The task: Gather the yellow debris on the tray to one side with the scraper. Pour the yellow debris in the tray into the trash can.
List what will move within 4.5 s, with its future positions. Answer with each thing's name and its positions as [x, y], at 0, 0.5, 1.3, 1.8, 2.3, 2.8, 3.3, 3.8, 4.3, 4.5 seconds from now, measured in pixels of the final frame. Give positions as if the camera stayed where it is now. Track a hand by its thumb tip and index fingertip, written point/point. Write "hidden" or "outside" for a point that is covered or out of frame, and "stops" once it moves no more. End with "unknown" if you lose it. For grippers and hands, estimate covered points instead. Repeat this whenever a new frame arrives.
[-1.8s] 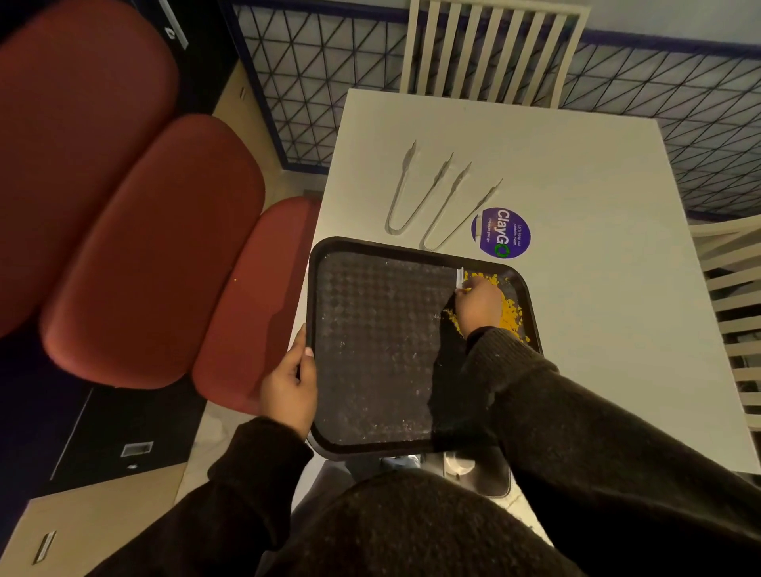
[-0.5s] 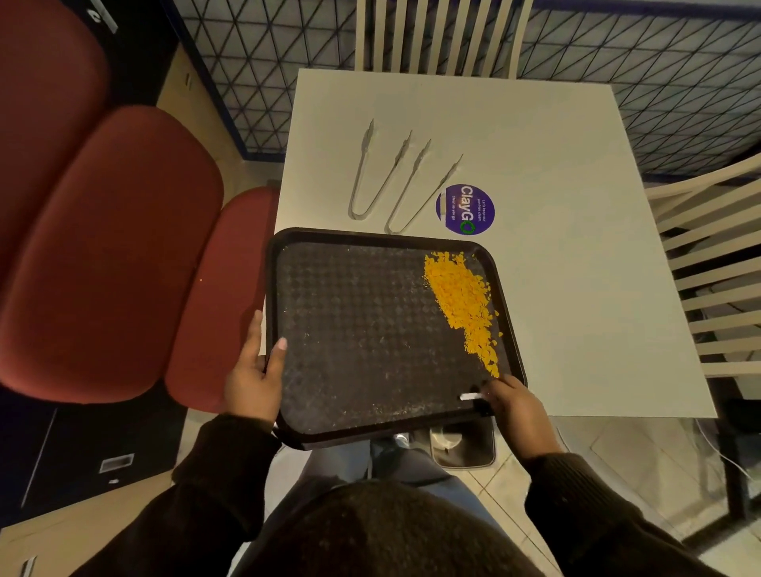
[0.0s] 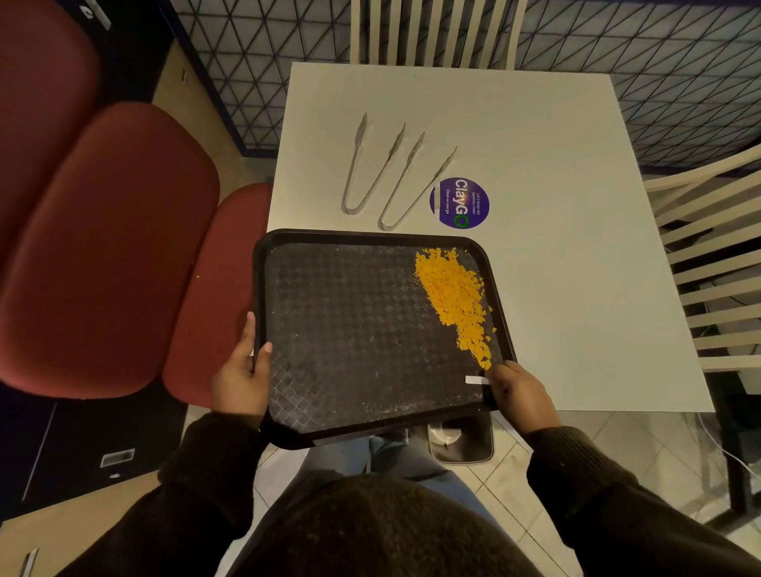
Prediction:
dark brown plastic tray: [380, 333] [380, 333] [383, 334] [383, 341] [398, 372] [418, 477] outside outside [518, 568] [508, 541]
small white scraper: [478, 379] [481, 372] [468, 331] [458, 314] [481, 330] [481, 398] [558, 492] [575, 569] [528, 499] [513, 475]
pile of yellow debris: [454, 296] [456, 295] [452, 286] [448, 282] [456, 301] [444, 382] [514, 493] outside [509, 506] [498, 482]
left hand: [269, 343]/[251, 311] [269, 344]/[251, 314] [270, 351]/[251, 318] [273, 357]/[255, 326] [303, 415]/[300, 402] [366, 560]/[365, 572] outside outside outside [424, 574]/[424, 562]
right hand: [491, 388]/[485, 381] [495, 376]/[489, 375] [484, 331]/[480, 333] [472, 314]/[467, 315] [471, 378]/[463, 380] [466, 553]/[508, 517] outside outside outside outside/[562, 568]

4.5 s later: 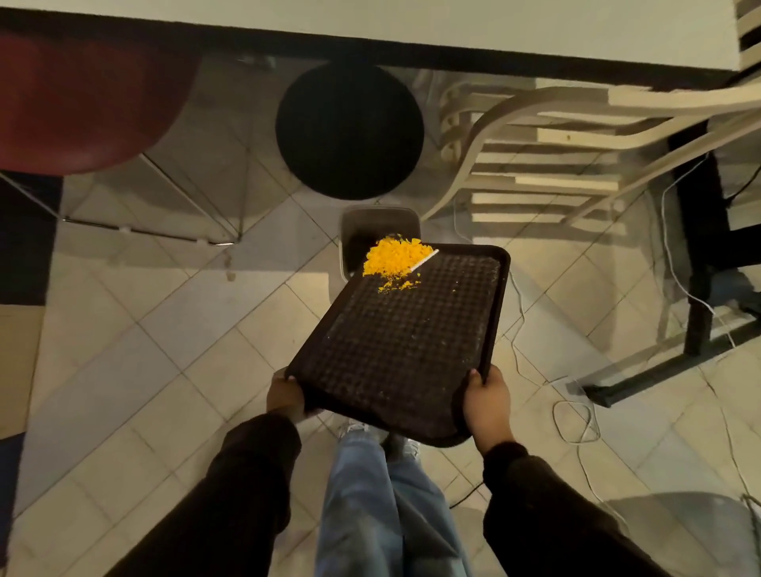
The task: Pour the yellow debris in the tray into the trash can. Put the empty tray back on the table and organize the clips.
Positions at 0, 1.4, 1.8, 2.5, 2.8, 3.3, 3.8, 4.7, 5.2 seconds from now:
dark brown plastic tray: [407, 337] [393, 285] [403, 287] [404, 290] [408, 313] hidden hidden outside outside
pile of yellow debris: [396, 258] [350, 250] [350, 250] [350, 250] [350, 250] [350, 250] [350, 250] [350, 250] hidden
left hand: [293, 376]/[300, 368] [314, 354]/[324, 348] [350, 374]/[359, 367] [352, 378]/[363, 372] [308, 375]/[314, 364] outside unknown
right hand: [475, 367]/[470, 362] [455, 282]/[454, 272] [464, 275]/[459, 265] [465, 267]/[457, 261] [496, 315]/[489, 306] outside outside [399, 89]/[391, 113] [475, 40]/[473, 42]

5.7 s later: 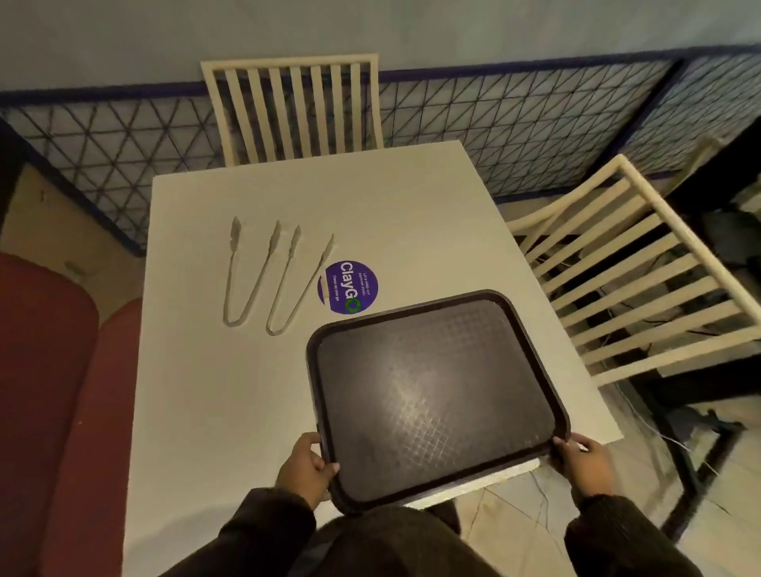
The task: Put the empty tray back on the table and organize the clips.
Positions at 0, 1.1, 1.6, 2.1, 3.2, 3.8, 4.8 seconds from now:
dark brown plastic tray: [433, 395] [395, 226] [370, 207] [369, 205] [357, 199] stops
metal tongs: [297, 283] [297, 283] [297, 283] [297, 283] [257, 263] [351, 216] [403, 202]
metal tongs: [249, 274] [249, 274] [249, 274] [249, 274] [249, 274] [223, 267] [317, 211]
left hand: [334, 470]/[326, 444] [318, 267]/[309, 253] [291, 242]/[285, 237] [288, 237]/[282, 231] [205, 296]/[186, 286] [228, 282]/[214, 275] [310, 222]/[302, 209]
right hand: [556, 440]/[563, 439] [479, 270]/[489, 267] [448, 253]/[454, 251] [445, 251]/[451, 251] [246, 277]/[251, 275] [349, 234]/[350, 212] [411, 217]/[429, 202]

